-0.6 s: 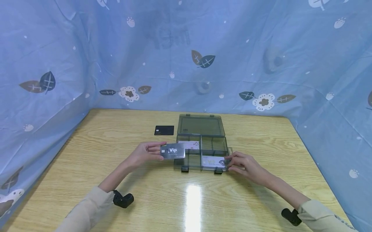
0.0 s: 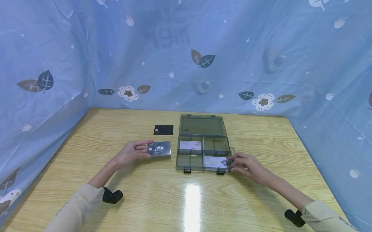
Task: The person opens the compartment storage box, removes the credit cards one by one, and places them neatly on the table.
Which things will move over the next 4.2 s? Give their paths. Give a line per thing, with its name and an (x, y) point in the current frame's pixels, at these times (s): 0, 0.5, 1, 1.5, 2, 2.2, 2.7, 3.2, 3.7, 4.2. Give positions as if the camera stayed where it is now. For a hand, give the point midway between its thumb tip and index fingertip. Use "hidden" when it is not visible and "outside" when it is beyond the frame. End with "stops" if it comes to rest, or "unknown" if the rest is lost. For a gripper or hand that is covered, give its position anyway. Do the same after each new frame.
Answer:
left hand: (152, 149) (151, 147) (151, 145) (156, 143) stops

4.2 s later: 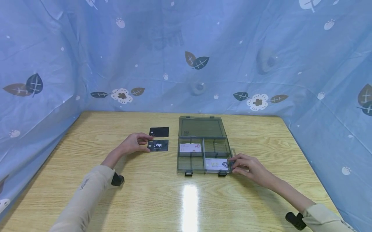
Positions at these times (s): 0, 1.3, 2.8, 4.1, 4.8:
left hand: (152, 145) (168, 150) (210, 164) (208, 171) (207, 172)

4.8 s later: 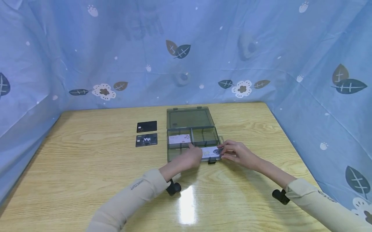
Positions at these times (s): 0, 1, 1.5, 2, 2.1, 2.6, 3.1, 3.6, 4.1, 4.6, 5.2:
white card with gold lettering: (209, 152) (209, 152) (209, 153) (207, 152) (207, 152) (208, 151) (210, 149) (209, 149) (208, 148) (203, 146) (198, 146)
left hand: (197, 161) (201, 153) (205, 153) (203, 151) (200, 151) (204, 143) (209, 149) (207, 148) (204, 147) (198, 146) (193, 146)

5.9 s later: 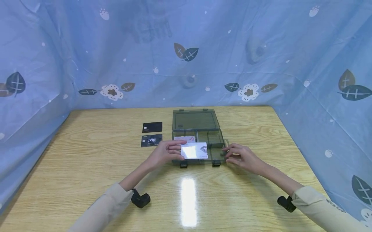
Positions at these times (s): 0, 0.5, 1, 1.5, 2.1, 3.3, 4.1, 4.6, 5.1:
white card with gold lettering: (194, 151) (186, 154) (178, 154) (167, 155) (150, 157) (150, 155) (151, 155) stops
left hand: (186, 151) (178, 154) (171, 155) (158, 156) (142, 157) (141, 156) (145, 156) stops

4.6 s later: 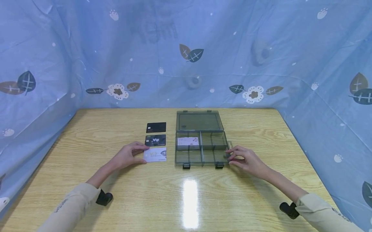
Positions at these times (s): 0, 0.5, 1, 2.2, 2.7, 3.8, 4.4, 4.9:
left hand: (148, 156) (149, 156) (150, 155) (160, 144) (175, 138) (180, 142) (182, 142) (187, 135)

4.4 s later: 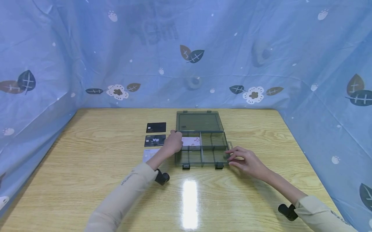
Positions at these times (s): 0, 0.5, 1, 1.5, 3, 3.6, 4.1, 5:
pale pink patterned card: (189, 141) (191, 139) (190, 138) (189, 136) (175, 160) (168, 167) (160, 178) (144, 180)
left hand: (181, 143) (187, 136) (185, 136) (183, 136) (167, 159) (161, 167) (152, 177) (135, 180)

